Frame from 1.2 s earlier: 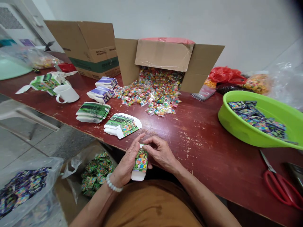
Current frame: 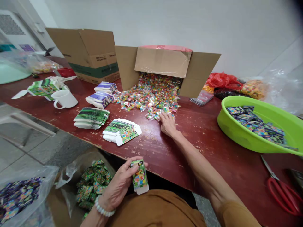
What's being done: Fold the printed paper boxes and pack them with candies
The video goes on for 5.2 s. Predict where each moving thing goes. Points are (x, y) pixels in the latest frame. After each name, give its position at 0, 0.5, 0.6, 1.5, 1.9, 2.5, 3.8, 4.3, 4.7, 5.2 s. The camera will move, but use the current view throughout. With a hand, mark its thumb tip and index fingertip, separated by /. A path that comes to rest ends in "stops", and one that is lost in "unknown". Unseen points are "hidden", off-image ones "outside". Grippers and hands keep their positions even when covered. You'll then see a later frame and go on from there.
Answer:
green printed paper box: (139, 176) (122, 172) (125, 160) (137, 168) (137, 170) (137, 168) (107, 178) (73, 180) hidden hidden
green printed paper box: (128, 133) (128, 133) (128, 133) (128, 133) (128, 133) (128, 133) (128, 133) (128, 133) (128, 135) (128, 174)
small colorful candy packet: (160, 117) (157, 129) (150, 137) hidden hidden hidden hidden hidden hidden hidden
left hand: (139, 164)/(140, 159) (123, 174)/(123, 171) (126, 164)/(125, 161) (136, 151)/(145, 155) (137, 149)/(145, 152) (135, 148)/(145, 146) (111, 166)/(111, 157) (80, 173)/(68, 170) (90, 169)/(84, 164) (131, 177)/(137, 169)
right hand: (162, 122)/(158, 115) (160, 125)/(159, 128) (155, 133)/(155, 134) (141, 155)/(140, 146) (140, 157)/(137, 160) (139, 153)/(140, 157) (110, 192)/(104, 165) (125, 147)/(125, 130) (131, 141)/(132, 128) (134, 161)/(128, 167)

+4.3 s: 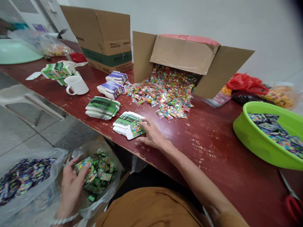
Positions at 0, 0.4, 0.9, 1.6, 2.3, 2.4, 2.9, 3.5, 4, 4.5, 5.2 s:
green printed paper box: (137, 129) (138, 129) (143, 171) (150, 173) (152, 173) (152, 171) (152, 157) (154, 153) (158, 166) (152, 166) (154, 164)
left hand: (91, 161)/(79, 156) (101, 159)/(94, 153) (148, 176)/(152, 167) (155, 184)/(164, 175) (159, 183)/(160, 186) (161, 181)/(160, 185) (164, 161)/(161, 162) (156, 156)/(148, 139) (157, 153)/(153, 154) (151, 145)/(161, 157) (154, 144)/(160, 144)
right hand: (135, 142)/(136, 125) (141, 136)/(143, 123) (150, 159)/(144, 164) (156, 164)/(154, 150) (161, 167)/(160, 167) (162, 169)/(159, 164) (157, 153)/(154, 153) (161, 148)/(161, 142) (160, 152)/(160, 144) (159, 153)/(155, 154) (158, 154)/(159, 159)

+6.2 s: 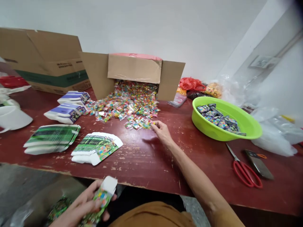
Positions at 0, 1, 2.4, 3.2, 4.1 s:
green printed paper box: hidden (132, 168) (123, 188) (115, 191) hidden
small colorful candy packet: (151, 125) (139, 155) hidden hidden hidden
right hand: (150, 125)/(149, 126) (141, 152)/(142, 153) (124, 170)/(126, 174) (116, 206)/(108, 178) (114, 150)/(122, 143)

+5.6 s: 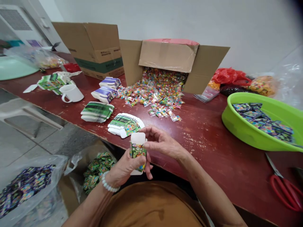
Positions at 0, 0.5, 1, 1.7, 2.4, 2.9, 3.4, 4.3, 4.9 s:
green printed paper box: (138, 153) (143, 150) (143, 157) (142, 160) (140, 156) (139, 170) (115, 194) (131, 152) (136, 156)
left hand: (148, 157)/(150, 160) (142, 149)/(134, 137) (141, 146)/(139, 143) (140, 144)/(147, 144) (137, 140)/(148, 137) (141, 157)/(143, 153) (114, 198)/(119, 188) (139, 151)/(137, 146) (144, 149)/(144, 144)
right hand: (143, 145)/(140, 136) (145, 141)/(149, 131) (146, 141)/(147, 143) (146, 144)/(146, 144) (143, 143)/(145, 145) (153, 133)/(151, 133) (149, 139)/(149, 136) (149, 130)/(149, 130) (141, 141)/(138, 144)

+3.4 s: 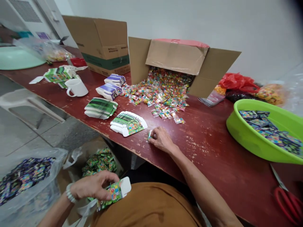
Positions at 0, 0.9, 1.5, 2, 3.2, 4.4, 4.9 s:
green printed paper box: (114, 192) (133, 151) (139, 156) (139, 160) (137, 157) hidden hidden
left hand: (114, 196)/(119, 187) (141, 150)/(138, 145) (146, 150)/(147, 145) (139, 141)/(147, 150) (135, 141)/(142, 137) (125, 138)/(123, 126) (130, 135)/(125, 123)
right hand: (151, 139)/(151, 136) (151, 130)/(151, 130) (144, 141)/(141, 144) (143, 146)/(142, 148) (138, 167)/(133, 144) (137, 128)/(146, 123) (144, 123)/(145, 125)

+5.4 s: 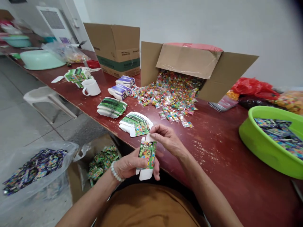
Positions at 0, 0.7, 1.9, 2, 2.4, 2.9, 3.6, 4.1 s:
green printed paper box: (147, 156) (150, 152) (153, 149) (152, 149) (154, 158) (155, 158) (152, 158) (153, 156)
left hand: (150, 163)/(161, 159) (156, 158)/(161, 162) (155, 150)/(146, 137) (154, 150)/(146, 136) (154, 147)/(152, 144) (155, 149)/(153, 147) (152, 141)/(161, 155) (152, 142)/(161, 157)
right hand: (150, 135)/(151, 134) (152, 148)/(152, 143) (158, 141)/(158, 134) (158, 141)/(159, 134) (158, 142)/(158, 145) (157, 144)/(159, 140) (157, 145)/(156, 147) (156, 142)/(157, 145)

